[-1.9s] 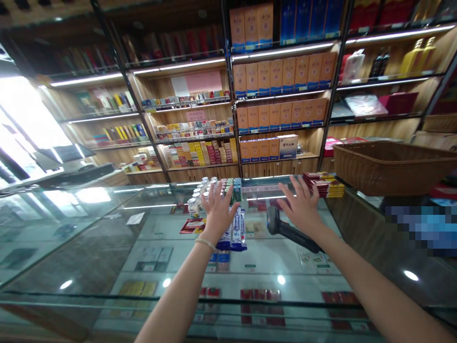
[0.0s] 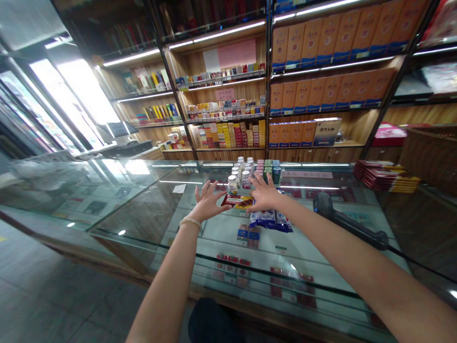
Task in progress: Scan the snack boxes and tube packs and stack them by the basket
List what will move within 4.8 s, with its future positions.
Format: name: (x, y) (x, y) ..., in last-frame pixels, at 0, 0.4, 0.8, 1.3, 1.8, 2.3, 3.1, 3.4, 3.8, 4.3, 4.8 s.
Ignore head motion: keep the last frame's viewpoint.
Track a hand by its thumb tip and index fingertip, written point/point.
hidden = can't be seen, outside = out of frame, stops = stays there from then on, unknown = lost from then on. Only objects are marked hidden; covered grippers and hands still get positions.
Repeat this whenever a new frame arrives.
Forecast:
red and yellow snack box: (238, 200) (238, 200) (238, 192) (262, 185) (309, 169) (328, 171) (332, 177) (325, 175) (338, 184) (334, 186) (341, 174)
left hand: (231, 207)/(227, 194) (230, 209)/(226, 196) (233, 202)/(223, 186) (254, 195)/(241, 178) (293, 182)/(281, 161) (305, 181)/(296, 163) (309, 188)/(315, 168) (307, 185)/(306, 167) (320, 194)/(320, 169) (326, 198)/(320, 173) (312, 188)/(297, 150)
right hand: (245, 213)/(250, 197) (244, 212)/(250, 200) (249, 202)/(250, 185) (270, 193)/(270, 176) (314, 179)/(317, 161) (329, 183)/(334, 164) (332, 189)/(332, 169) (336, 186)/(339, 160) (324, 193)/(328, 164) (324, 195)/(327, 171) (336, 188)/(343, 168)

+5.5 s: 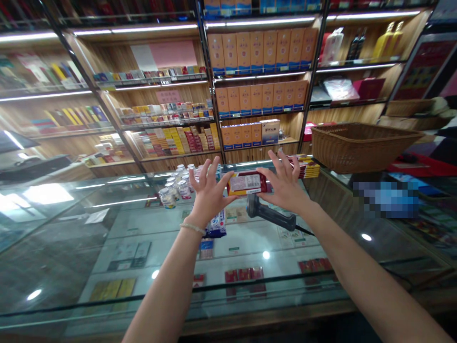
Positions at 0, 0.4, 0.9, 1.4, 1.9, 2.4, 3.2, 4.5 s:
red and yellow snack box: (247, 183) (239, 178) (239, 180) (230, 175) (229, 178) stops
dark grey barcode scanner: (265, 212) (265, 212) (261, 209) (267, 190) (259, 202) (262, 202) (264, 197) (262, 205)
left hand: (236, 196)/(233, 176) (230, 191)/(224, 172) (231, 192)/(225, 173) (223, 189)/(214, 171) (222, 190)/(216, 172) (223, 190)/(216, 173) stops
right hand: (257, 193)/(258, 170) (253, 217)/(263, 182) (257, 219)/(262, 203) (267, 200)/(269, 190) (258, 219)/(256, 208) (261, 218)/(258, 209) (265, 209)/(266, 195) (265, 213)/(263, 201)

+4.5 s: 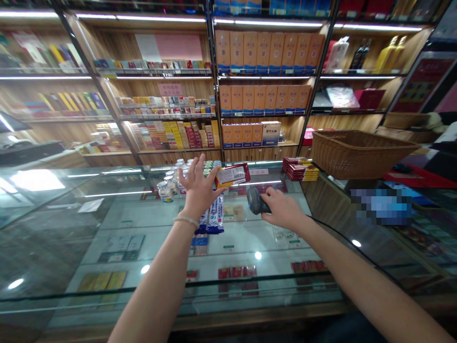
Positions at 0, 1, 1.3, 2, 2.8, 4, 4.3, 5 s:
red and yellow snack box: (233, 175) (237, 174) (251, 176) (264, 177) (249, 182) (258, 179) (273, 172) (314, 164)
left hand: (225, 186)/(219, 169) (230, 187)/(222, 168) (242, 193)/(234, 172) (242, 188)/(240, 174) (235, 179)/(234, 186) (239, 191)/(235, 171) (251, 187)/(248, 167) (296, 178)/(288, 163)
right hand: (263, 212)/(262, 200) (256, 193)/(262, 162) (257, 191)/(257, 164) (255, 191)/(261, 169) (250, 194)/(256, 170) (266, 189)/(268, 170) (278, 185)/(279, 165) (316, 178)/(315, 162)

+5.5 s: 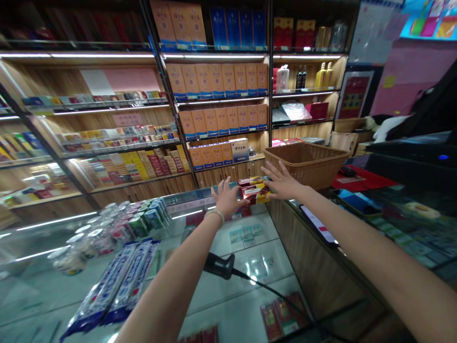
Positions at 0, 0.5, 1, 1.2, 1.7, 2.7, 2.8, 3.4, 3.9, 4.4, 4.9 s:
left hand: (250, 200)/(241, 190) (250, 198)/(242, 190) (249, 194)/(243, 191) (249, 193)/(243, 192) (249, 192)/(242, 191) (242, 196)/(227, 179) (239, 195)/(224, 178) (183, 209)/(173, 188) (143, 236)/(141, 218) (128, 252)/(132, 235) (123, 258)/(132, 244)
right hand: (267, 197)/(263, 183) (263, 195)/(262, 188) (264, 193)/(260, 191) (264, 194)/(260, 189) (260, 197)/(259, 187) (257, 202)/(254, 186) (256, 204)/(253, 188) (222, 209)/(219, 192) (187, 232)/(188, 211) (181, 246)/(182, 226) (161, 278)/(165, 254)

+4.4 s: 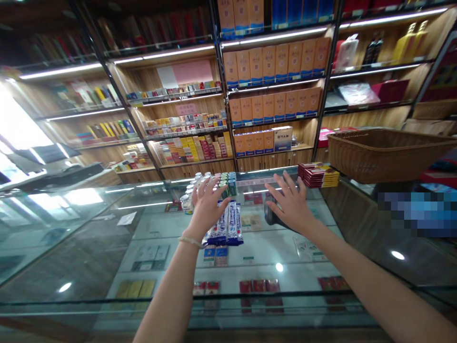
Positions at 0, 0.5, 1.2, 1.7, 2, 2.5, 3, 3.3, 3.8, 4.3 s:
blue and white tube pack: (239, 221) (239, 221) (239, 221) (238, 223) (242, 222) (243, 214) (250, 198) (256, 193) (254, 198) (259, 194)
left hand: (227, 198)/(227, 189) (223, 202)/(225, 195) (225, 201)/(227, 194) (225, 202)/(227, 195) (227, 204)/(229, 195) (232, 205)/(234, 196) (235, 205)/(235, 191) (244, 205)/(240, 187) (249, 203)/(245, 192) (254, 208)/(249, 193)
right hand: (269, 200)/(266, 186) (256, 218)/(256, 203) (235, 248)/(236, 230) (236, 246)/(237, 232) (245, 244)/(244, 233) (253, 220)/(253, 221) (263, 196)/(264, 199) (272, 187)/(273, 192) stops

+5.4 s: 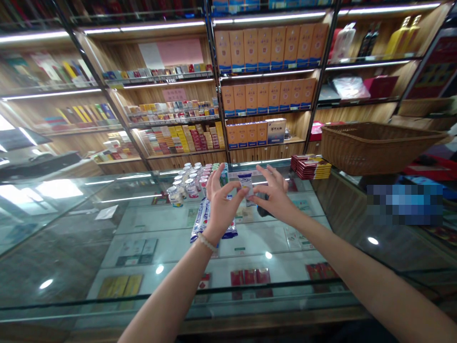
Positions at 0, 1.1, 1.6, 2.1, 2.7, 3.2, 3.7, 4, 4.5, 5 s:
dark grey barcode scanner: (269, 208) (269, 208) (269, 208) (270, 206) (278, 181) (271, 200) (270, 201) (271, 200) (271, 201) (268, 208)
blue and white tube pack: (247, 186) (254, 193) (246, 183) (242, 183) (232, 179) stops
left hand: (242, 188)/(241, 190) (243, 196)/(244, 191) (230, 191)/(227, 187) (226, 191)/(225, 186) (219, 188)/(216, 184) stops
right hand: (247, 196)/(251, 197) (260, 194)/(261, 194) (262, 204)/(270, 173) (266, 217)/(272, 194) (276, 194)/(280, 195) (269, 217)/(271, 214) (268, 219)/(266, 207) (271, 220)/(268, 211) (270, 217)/(269, 203) (275, 217)/(273, 205)

